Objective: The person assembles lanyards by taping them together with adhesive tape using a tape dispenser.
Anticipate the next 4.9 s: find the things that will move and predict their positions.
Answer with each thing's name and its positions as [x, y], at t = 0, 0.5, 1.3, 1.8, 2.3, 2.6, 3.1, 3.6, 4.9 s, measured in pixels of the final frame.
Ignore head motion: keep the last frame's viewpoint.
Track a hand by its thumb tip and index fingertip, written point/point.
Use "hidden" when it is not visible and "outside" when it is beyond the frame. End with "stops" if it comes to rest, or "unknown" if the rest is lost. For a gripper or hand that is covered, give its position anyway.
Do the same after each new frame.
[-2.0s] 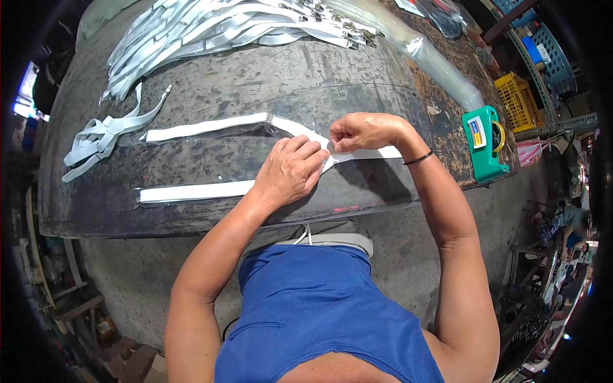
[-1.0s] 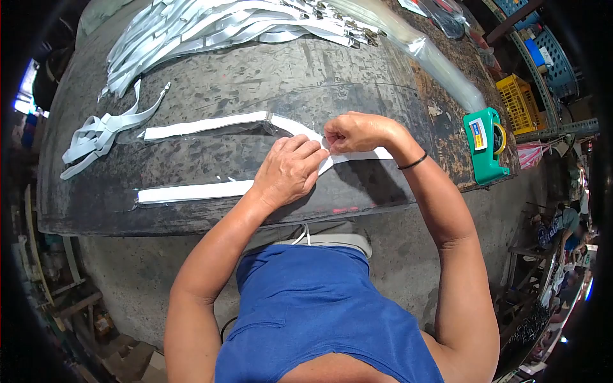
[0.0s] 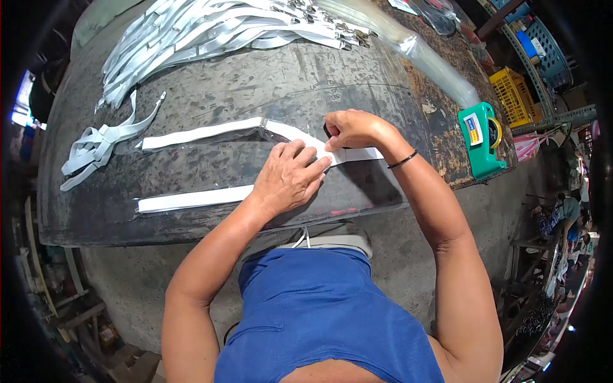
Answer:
white Y-shaped suspender strap in clear plastic sleeves: [329, 156] [324, 158] [325, 153] [330, 153] [386, 125] [386, 123] [382, 127] [368, 135] [374, 131]
left hand: [318, 177]/[329, 161] [311, 177]/[317, 160] [311, 175]/[314, 162] [300, 166]/[308, 155] [250, 195]/[245, 168] [251, 205]/[242, 174] unknown
right hand: [332, 148]/[338, 136] [331, 150]/[340, 133] [326, 137]/[345, 124] [360, 156]/[368, 143] [410, 127]/[418, 113] [336, 168]/[350, 130] [313, 185]/[322, 139] [320, 181]/[321, 141] [318, 183]/[322, 141]

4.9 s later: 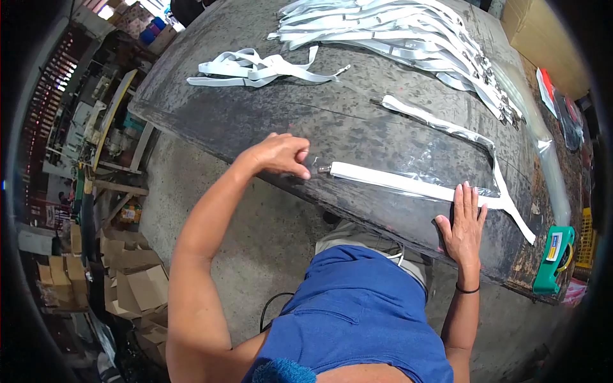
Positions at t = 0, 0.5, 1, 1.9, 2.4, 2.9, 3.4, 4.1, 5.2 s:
left hand: [305, 178]/[294, 159] [270, 152]/[264, 152] [373, 162]/[363, 162] [386, 220]/[376, 165] [386, 224]/[379, 169] [378, 224]/[375, 169] [357, 202]/[358, 180] [374, 205]/[373, 177] [367, 197]/[369, 171]

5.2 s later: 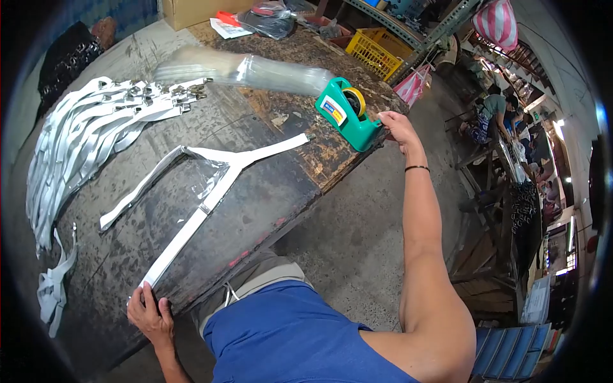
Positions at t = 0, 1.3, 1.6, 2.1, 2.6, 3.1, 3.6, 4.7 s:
white Y-shaped suspender strap in clear plastic sleeves: [239, 160] [239, 161] [238, 159] [238, 162] [236, 163] [233, 165] [203, 189] [191, 197]
right hand: [381, 113]/[379, 117] [383, 127]/[387, 125] [385, 136]/[389, 129] [276, 271]/[277, 266] [274, 263]/[283, 267] [276, 265]/[281, 265] [160, 277]/[163, 265] [150, 277]/[150, 268]

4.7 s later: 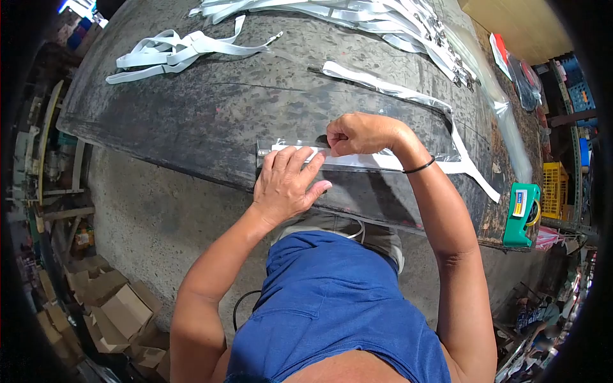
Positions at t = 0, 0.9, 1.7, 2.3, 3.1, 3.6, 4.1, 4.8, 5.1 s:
white Y-shaped suspender strap in clear plastic sleeves: [466, 166] [467, 166] [477, 168] [479, 155] [483, 160] [486, 159] [483, 156] [484, 160] [488, 162]
left hand: [327, 186]/[321, 156] [319, 182]/[320, 155] [313, 170]/[319, 148] [330, 83]/[351, 73] [310, 119]/[337, 107] [346, 146]/[357, 112] [261, 104]/[248, 79] [236, 89]/[212, 88] [295, 73]/[252, 46]
right hand: [335, 156]/[339, 148] [327, 195]/[331, 145] [401, 179]/[421, 139] [490, 173]/[492, 162] [485, 146]/[500, 138] [406, 165]/[416, 130] [360, 153]/[367, 115] [358, 154]/[366, 115] unknown

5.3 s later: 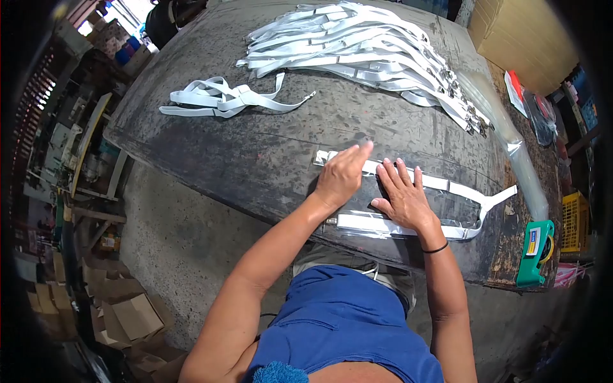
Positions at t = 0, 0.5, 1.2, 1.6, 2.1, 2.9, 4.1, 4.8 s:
left hand: [360, 160]/[368, 140] [364, 185]/[370, 165] [367, 189]/[369, 167] [368, 190]/[370, 167] [365, 186]/[372, 165] unknown
right hand: [372, 202]/[382, 167] [387, 194]/[395, 163] [380, 199]/[382, 171] [381, 196]/[384, 170] [562, 263]/[560, 264] [545, 274]/[545, 274] [440, 296]/[444, 290] [419, 290]/[413, 298]

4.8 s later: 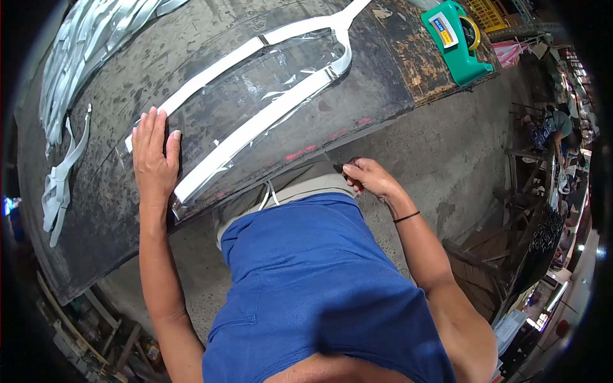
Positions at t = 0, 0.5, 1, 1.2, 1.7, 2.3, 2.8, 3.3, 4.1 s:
white Y-shaped suspender strap in clear plastic sleeves: [341, 20] [328, 26] [336, 15] [312, 14] [299, 12] [298, 11] [298, 11] [293, 12] [320, 13]
right hand: [343, 166]/[345, 176] [341, 169]/[342, 169] [306, 93]/[313, 89] [186, 85]/[197, 76] [169, 97]/[174, 91] [176, 103]/[177, 97] [176, 104]/[178, 97] [152, 87]/[132, 39] [210, 72]/[187, 35]

